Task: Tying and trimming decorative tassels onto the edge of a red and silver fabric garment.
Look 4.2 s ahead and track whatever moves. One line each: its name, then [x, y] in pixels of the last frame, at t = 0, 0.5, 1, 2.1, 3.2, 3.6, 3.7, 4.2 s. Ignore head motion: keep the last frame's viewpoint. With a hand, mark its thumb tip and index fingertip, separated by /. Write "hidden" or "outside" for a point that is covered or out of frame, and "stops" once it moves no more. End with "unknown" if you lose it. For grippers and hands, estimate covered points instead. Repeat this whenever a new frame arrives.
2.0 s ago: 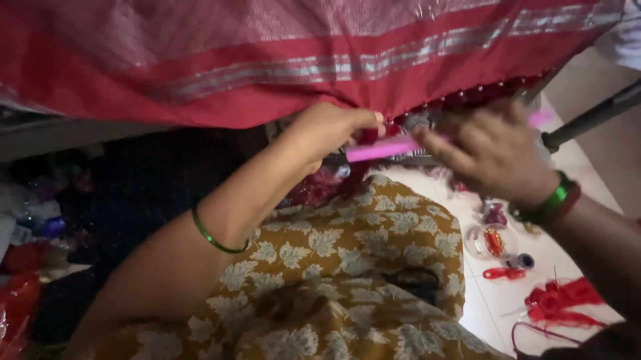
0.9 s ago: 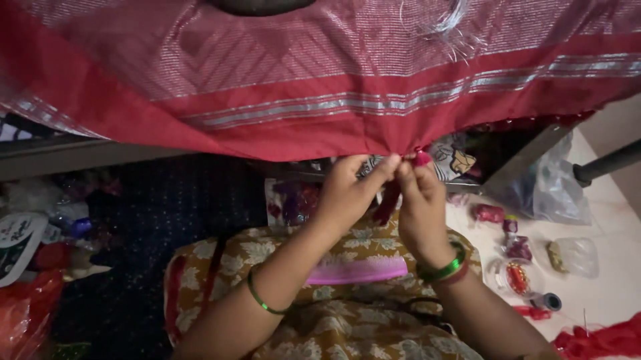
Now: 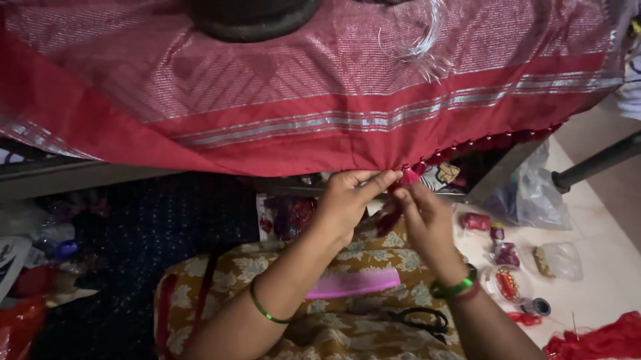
dark red thread tassel: [391, 210] [395, 207] [399, 204] [384, 223] [374, 219] [371, 218] [378, 223] hidden
thin silver thread strand: hidden [443, 94] hidden [392, 213] hidden hidden [385, 201] hidden
left hand: [391, 177]/[399, 176] [397, 176]/[395, 176] [398, 176]/[407, 178] [394, 174]/[402, 176] [374, 174]/[375, 165] [390, 183]/[390, 179] [387, 186]/[387, 180] [380, 186]/[376, 183]
right hand: [402, 193]/[398, 194] [458, 108]/[459, 106] [414, 238]/[411, 229] [395, 226]/[397, 190] [386, 149]/[382, 145] [408, 183]/[403, 170] [419, 190]/[414, 179] [389, 158]/[384, 155]

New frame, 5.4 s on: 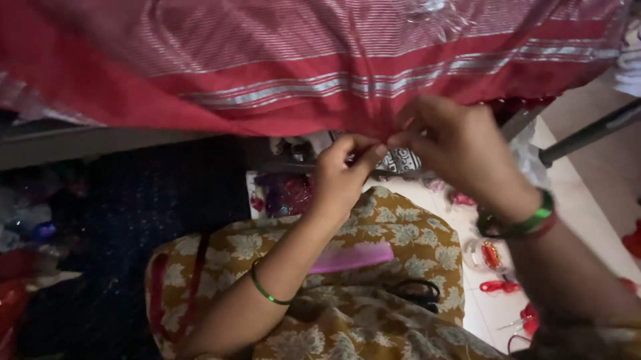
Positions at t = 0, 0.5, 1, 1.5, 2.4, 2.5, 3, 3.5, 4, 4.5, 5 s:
dark red thread tassel: hidden [365, 168] [377, 163] hidden hidden hidden hidden [381, 174] [380, 177] [371, 188] [372, 175]
thin silver thread strand: hidden [371, 147] [375, 139] [379, 146] [386, 159] [387, 161] [395, 159] [397, 151] [384, 149] hidden hidden
left hand: [382, 151]/[378, 146] [366, 145]/[357, 144] [366, 143]/[360, 142] [389, 160]/[390, 151] [374, 156]/[372, 151] [379, 161]/[377, 160] [393, 182]/[392, 174] [378, 154]/[389, 138] [376, 143]/[368, 147] [390, 160]/[386, 157] [379, 150]/[378, 150]
right hand: [393, 138]/[395, 128] [390, 142]/[388, 145] [388, 142]/[386, 144] [409, 161]/[405, 152] [394, 157]/[390, 145] [397, 163]/[394, 150] [404, 152]/[406, 147] [405, 164]/[406, 154] [420, 165]/[400, 154] [409, 170]/[408, 162] [396, 151]/[393, 130]

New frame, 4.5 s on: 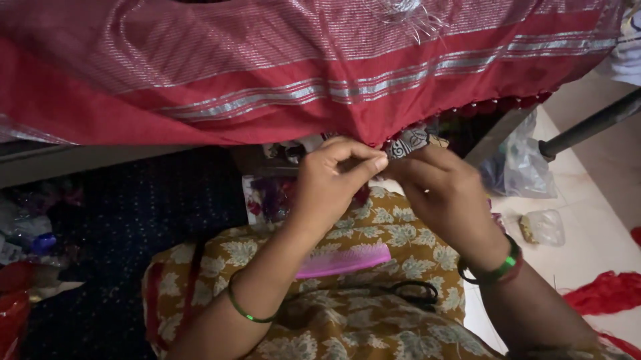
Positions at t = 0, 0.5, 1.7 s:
left hand: [381, 162]/[377, 159] [369, 152]/[369, 152] [356, 155]/[354, 155]
right hand: [400, 172]/[398, 163] [385, 153]/[379, 133] [395, 164]/[400, 164]

